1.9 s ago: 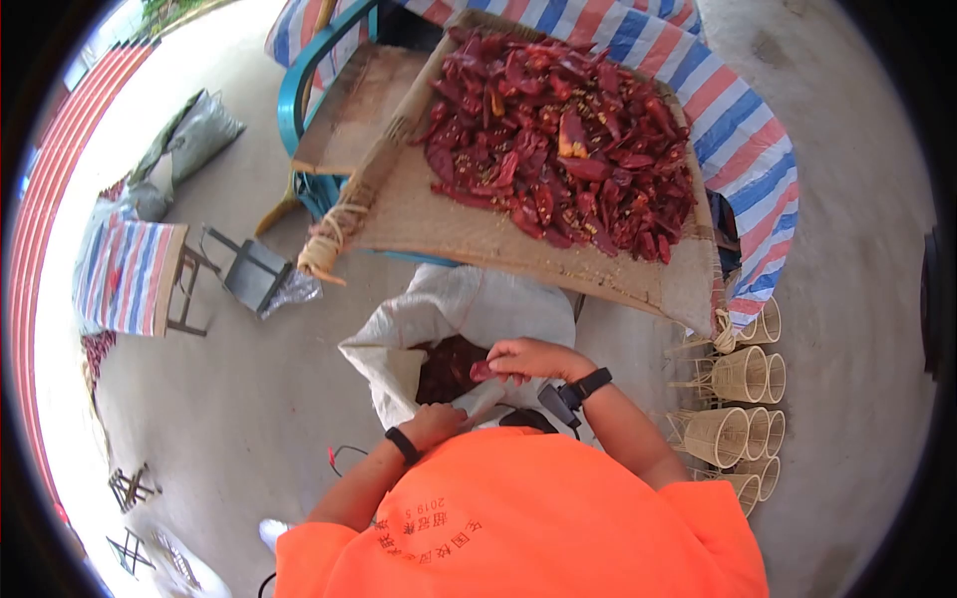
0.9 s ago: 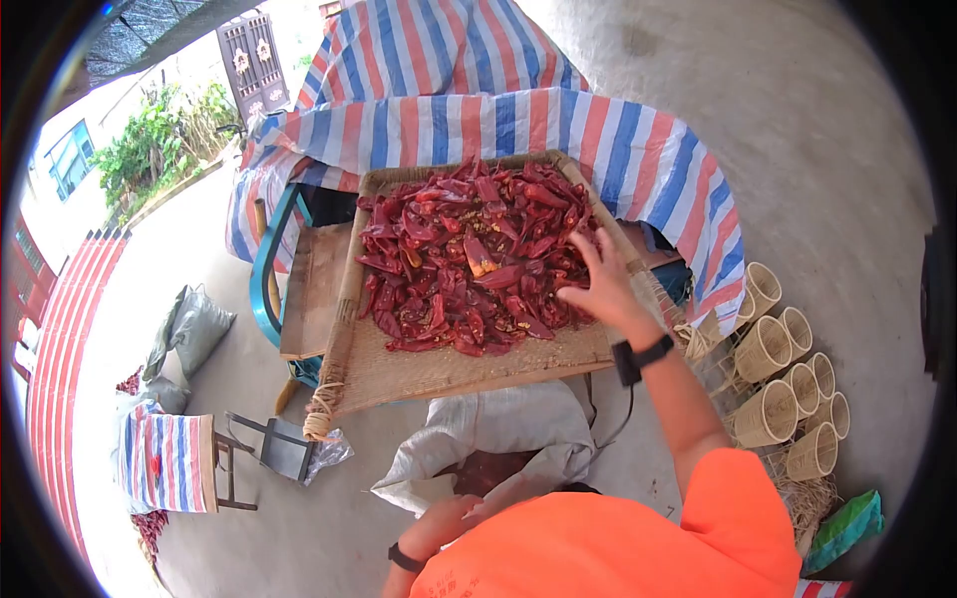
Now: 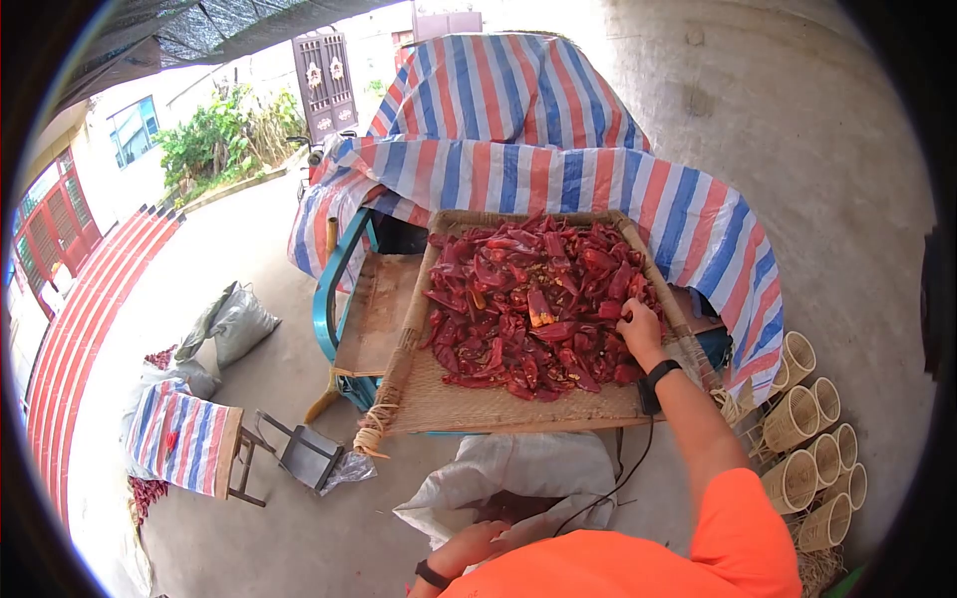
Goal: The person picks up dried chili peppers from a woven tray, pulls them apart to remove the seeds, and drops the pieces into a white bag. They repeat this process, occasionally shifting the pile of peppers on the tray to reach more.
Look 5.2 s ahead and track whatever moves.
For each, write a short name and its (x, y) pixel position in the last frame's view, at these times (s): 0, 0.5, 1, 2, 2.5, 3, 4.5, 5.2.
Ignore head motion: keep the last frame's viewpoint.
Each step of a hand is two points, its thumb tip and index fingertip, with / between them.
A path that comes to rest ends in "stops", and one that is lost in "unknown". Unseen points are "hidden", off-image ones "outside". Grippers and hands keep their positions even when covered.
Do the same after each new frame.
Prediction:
handful of dried red chilies: (625, 299) (620, 304) (631, 292) (572, 361) (581, 367) (564, 374) (578, 365) (564, 366)
left hand: (507, 544)/(509, 530) (499, 543)/(505, 529) (526, 466)/(530, 454) (497, 406)/(503, 399) (503, 490)/(491, 481) (551, 414)/(531, 407) (470, 489)/(475, 486) (513, 549)/(517, 540)
right hand: (620, 322)/(627, 311) (621, 312)/(626, 299) (640, 294)/(638, 283) (581, 361)/(581, 351) (589, 369)/(586, 359) (571, 384)/(564, 366) (580, 370)/(582, 360) (579, 376)/(568, 362)

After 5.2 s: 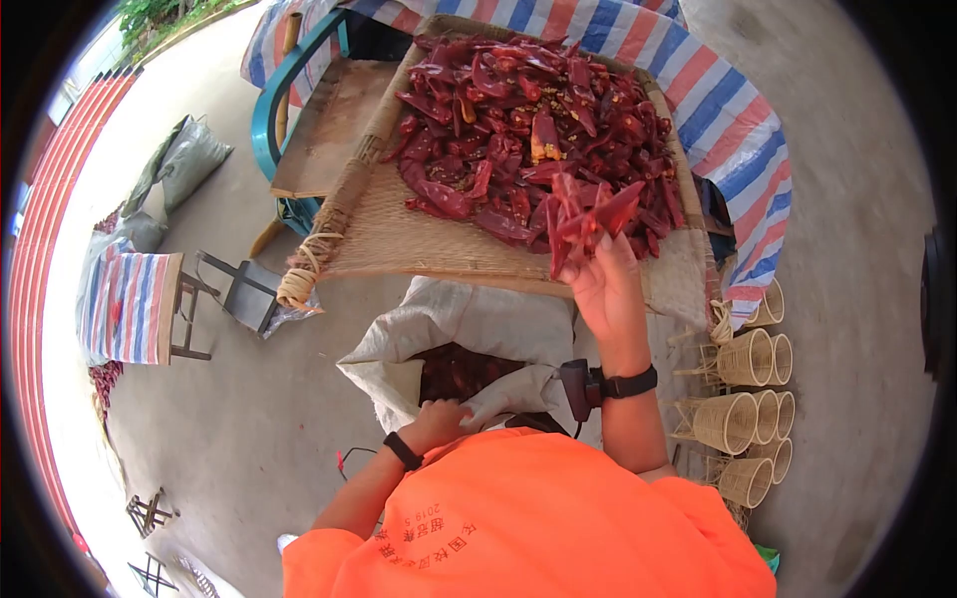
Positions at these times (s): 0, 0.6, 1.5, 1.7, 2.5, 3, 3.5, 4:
handful of dried red chilies: (588, 217) (496, 299) (511, 305) (508, 308) (495, 331) (507, 325) (584, 242) hidden
left hand: (466, 427)/(471, 416) (483, 337)/(484, 328) (437, 366)/(440, 360) (458, 372)/(453, 363) (483, 379)/(481, 359) (456, 377)/(459, 364) (460, 438)/(450, 431) (459, 436)/(453, 434)
right hand: (606, 236)/(594, 213) (502, 342)/(486, 330) (514, 336)/(502, 320) (514, 352)/(501, 337) (511, 384)/(493, 371) (526, 376)/(514, 378) (581, 261)/(596, 228) (504, 226)/(536, 183)

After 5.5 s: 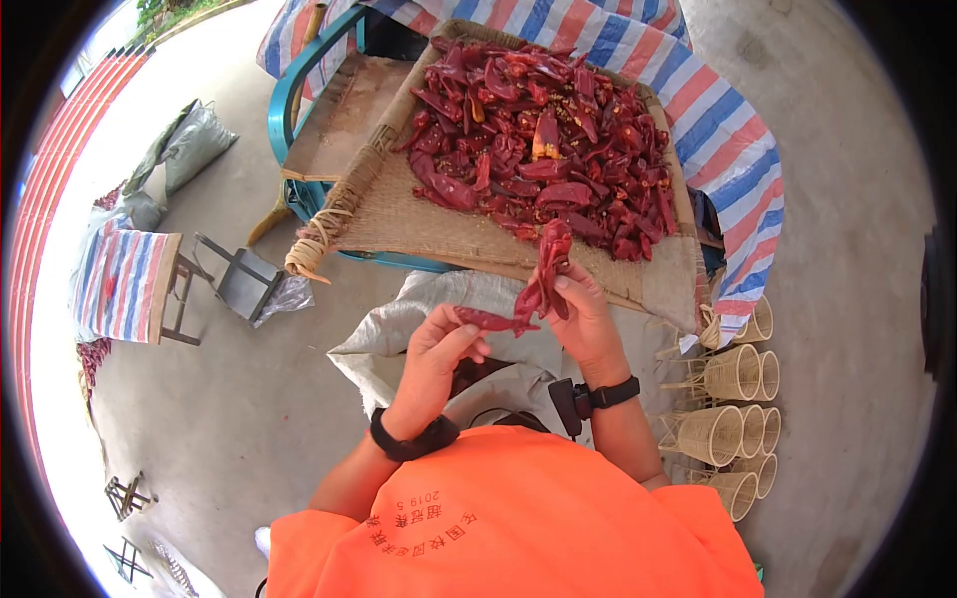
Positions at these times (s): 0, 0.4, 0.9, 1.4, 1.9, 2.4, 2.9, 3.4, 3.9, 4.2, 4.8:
handful of dried red chilies: (549, 272) (556, 281) (510, 325) (501, 329) (498, 336) (505, 331) (494, 335) (486, 352) (505, 354) (496, 345) hidden
left hand: (470, 325)/(471, 324) (456, 355)/(452, 351) (494, 317)/(494, 303) (449, 333)/(450, 324) (483, 351)/(475, 329) (466, 368)/(456, 351) (442, 351)/(435, 350) (465, 347)/(467, 339) (446, 385)/(443, 369) (453, 435)/(447, 424) (452, 438)/(459, 429)
right hand: (557, 280)/(549, 263) (570, 282)/(556, 267) (529, 314)/(498, 307) (512, 308)/(497, 307) (506, 319)/(494, 320) (510, 320)/(499, 319) (497, 331)/(486, 323) (483, 360)/(474, 357) (503, 330)/(497, 324) (502, 325)/(498, 319) (503, 250)/(509, 202)

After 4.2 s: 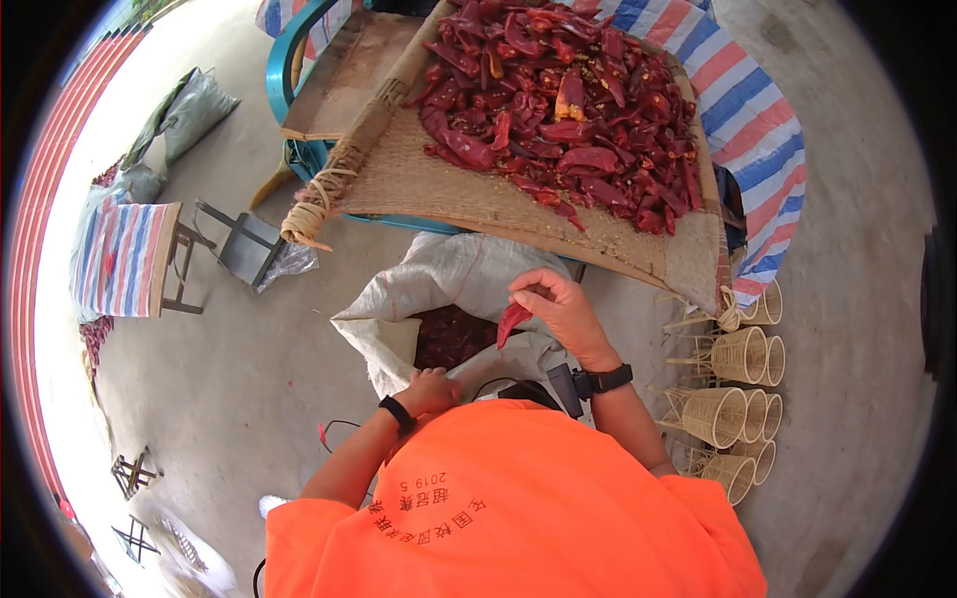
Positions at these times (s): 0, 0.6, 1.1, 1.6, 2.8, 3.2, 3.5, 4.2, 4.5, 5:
handful of dried red chilies: hidden hidden (463, 134) (508, 114) (497, 313) (506, 308) (495, 311) (512, 308) (510, 308) (495, 336)
left hand: (461, 407)/(455, 395) (460, 411)/(467, 402) (463, 403)/(462, 402) (459, 402)/(459, 397) (463, 313)/(478, 295) (448, 319)/(450, 308) (479, 324)/(479, 306) (450, 359)/(452, 341) (460, 402)/(460, 396) (459, 409)/(458, 414)
right hand: (519, 297)/(515, 290) (527, 217)/(534, 164) (459, 166)/(468, 132) (514, 124)/(516, 117) (504, 320)/(493, 309) (510, 317)/(499, 305) (500, 321)/(493, 313) (512, 311)/(504, 302) (516, 306)/(504, 300) (494, 334)/(485, 330)

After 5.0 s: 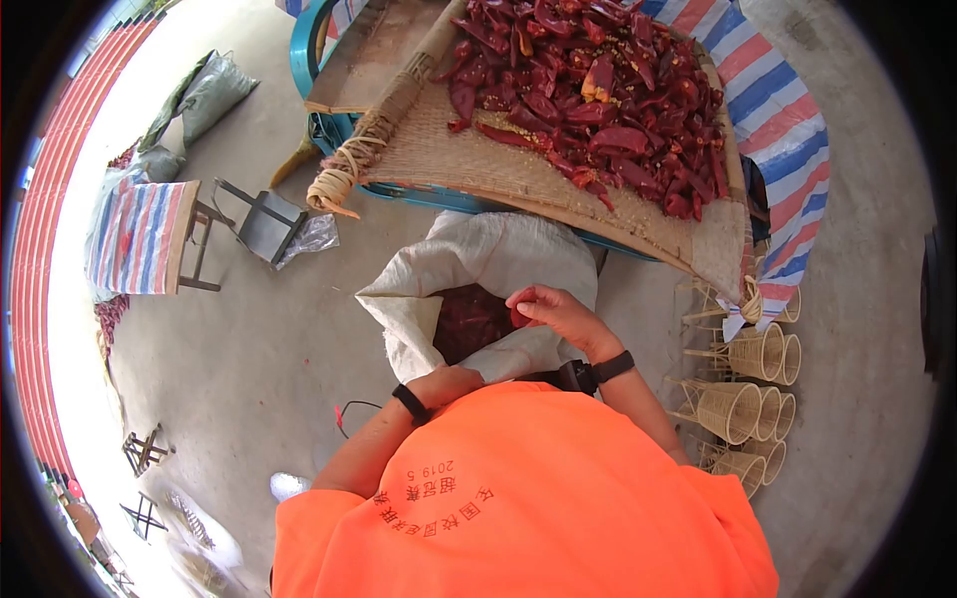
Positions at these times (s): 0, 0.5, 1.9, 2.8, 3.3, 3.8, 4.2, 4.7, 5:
handful of dried red chilies: hidden hidden (671, 179) (539, 277) (540, 282) (534, 288) (515, 309) (513, 300) hidden
left hand: (480, 388)/(478, 393) (481, 396)/(479, 395) (515, 335)/(520, 309) (493, 296)/(502, 285) (505, 309)/(502, 289) (490, 313)/(489, 304) (502, 298)/(507, 290) (462, 314)/(460, 308) (478, 357)/(472, 329)
right hand: (520, 311)/(511, 307) (588, 264)/(580, 230) (671, 211)/(664, 184) (532, 288)/(529, 278) (538, 288)/(532, 280) (528, 305)/(520, 294) (516, 319)/(500, 321) (517, 308)/(502, 299) (528, 325)/(513, 291)

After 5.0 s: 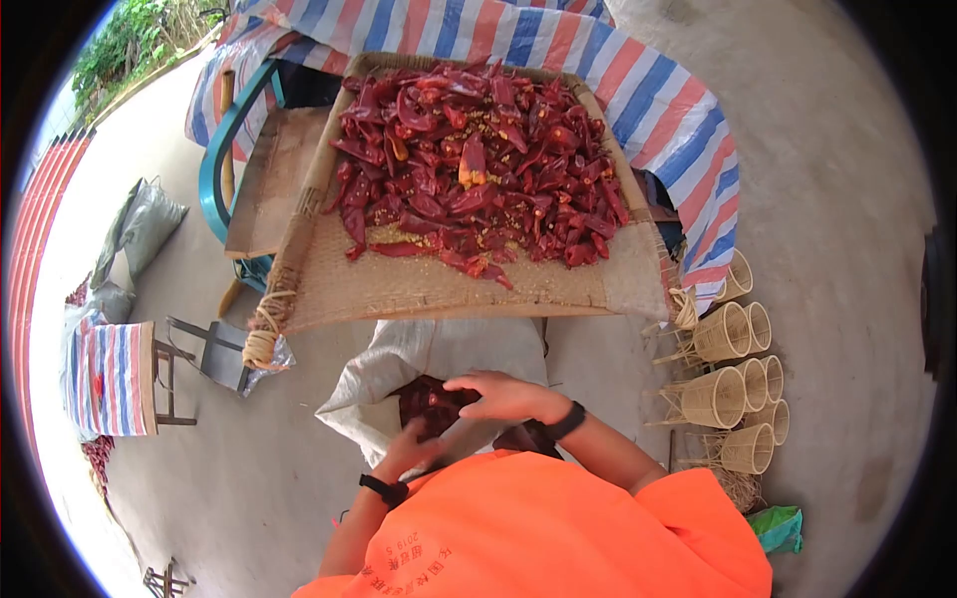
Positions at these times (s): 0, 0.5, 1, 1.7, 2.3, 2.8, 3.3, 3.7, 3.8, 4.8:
handful of dried red chilies: hidden hidden hidden (600, 205) (500, 284) (459, 341) (479, 341) (445, 381) (454, 370) (479, 378)
thin pale stick: hidden hidden hidden (586, 193) (467, 288) (453, 335) (333, 457) hidden hidden hidden
left hand: (440, 445)/(428, 420) (442, 480)/(431, 477) (447, 477)/(436, 472) (432, 457)/(431, 443) (437, 299)/(435, 289) (423, 356)/(421, 357) (332, 471)/(323, 462) (422, 404)/(415, 386) (428, 393)/(426, 383) (392, 385)/(388, 376)
right hand: (466, 412)/(445, 385) (607, 261)/(586, 196) (568, 239)/(529, 202) (598, 209)/(602, 189) (505, 300)/(503, 268) (471, 350)/(460, 326) (493, 349)/(481, 326) (458, 385)/(441, 368) (464, 378)/(446, 361) (478, 380)/(468, 378)

